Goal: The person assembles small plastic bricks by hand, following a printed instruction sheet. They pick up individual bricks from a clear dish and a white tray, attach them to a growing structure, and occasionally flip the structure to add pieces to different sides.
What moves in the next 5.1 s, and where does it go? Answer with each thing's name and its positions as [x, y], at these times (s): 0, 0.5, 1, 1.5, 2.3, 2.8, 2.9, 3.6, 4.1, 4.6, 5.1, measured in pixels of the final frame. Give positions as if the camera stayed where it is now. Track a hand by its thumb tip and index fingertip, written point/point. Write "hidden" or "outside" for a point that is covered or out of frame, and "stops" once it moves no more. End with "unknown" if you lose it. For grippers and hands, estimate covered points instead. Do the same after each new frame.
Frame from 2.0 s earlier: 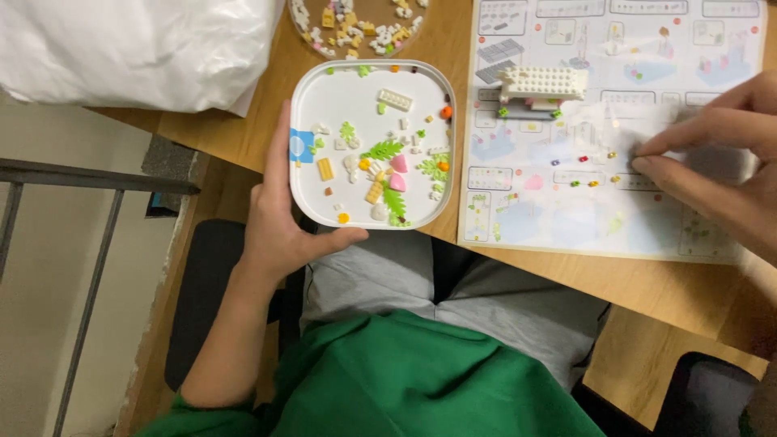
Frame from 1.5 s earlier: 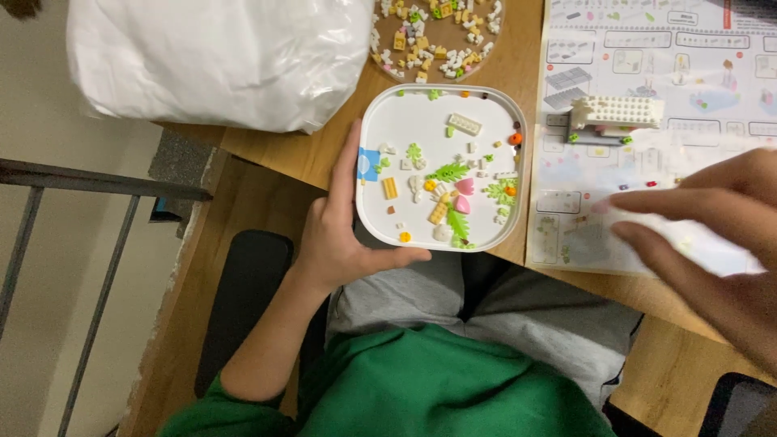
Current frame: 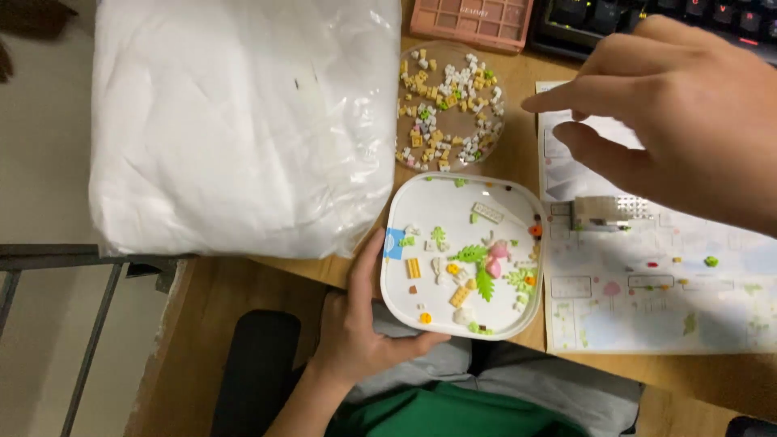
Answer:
pink petal piece: [494, 267] [494, 267] [494, 267] [494, 267] [494, 267] [468, 270] [474, 263] stops
pink petal piece: [498, 250] [498, 250] [498, 250] [498, 250] [498, 250] [498, 250] [498, 250] [497, 243] [497, 242] [483, 266] [483, 266]
right hand: [564, 133]/[523, 105] [523, 137]/[478, 88] [502, 147]/[456, 90] [508, 158]/[419, 125] [545, 126]/[492, 131] [506, 340]/[476, 277] [534, 343]/[509, 286] [505, 315]/[496, 252] [500, 302]/[511, 239] [550, 306]/[533, 275] [628, 301]/[610, 284]

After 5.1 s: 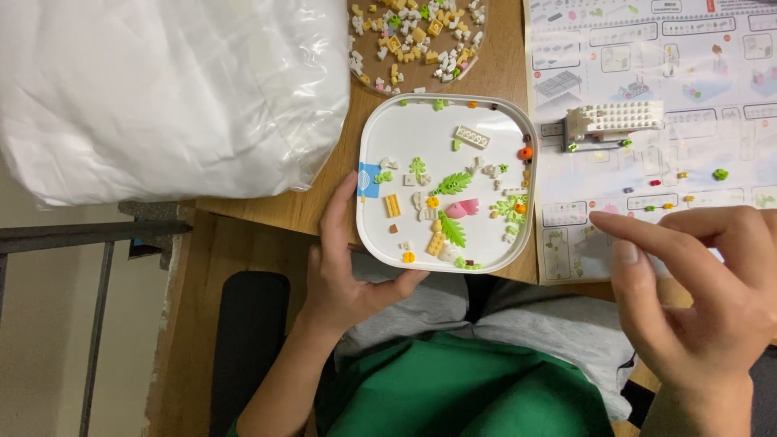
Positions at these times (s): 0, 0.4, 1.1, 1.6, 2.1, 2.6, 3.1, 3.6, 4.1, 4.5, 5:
small white brick: hidden hidden hidden hidden hidden hidden [691, 218] [697, 214] [677, 212] stops
green leaf piece: [452, 229] [452, 229] [452, 229] [441, 199] [443, 196] stops
right hand: [627, 230]/[609, 214] [589, 259]/[559, 238] [497, 274]/[473, 242] [449, 216]/[468, 203] [479, 217]/[479, 244] [587, 213]/[598, 217] [695, 211]/[719, 201] [705, 212]/[725, 189] [699, 227]/[730, 194] [528, 226]/[539, 212] [423, 162]/[438, 183]

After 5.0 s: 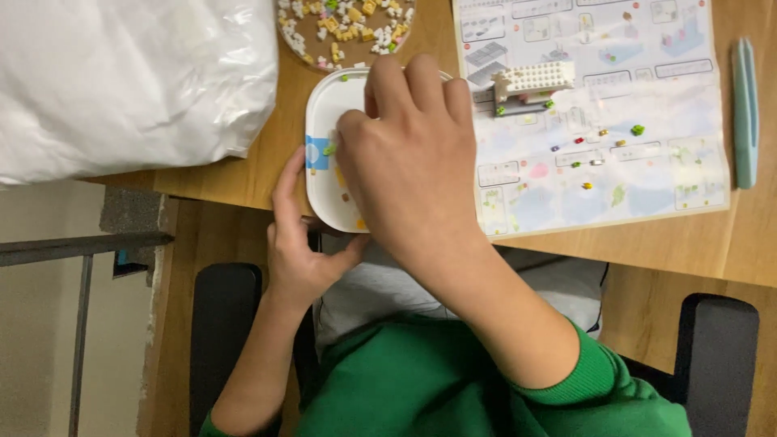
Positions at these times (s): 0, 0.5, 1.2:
right hand: [364, 127]/[379, 145] [360, 128]/[375, 130] [637, 158]/[645, 157]

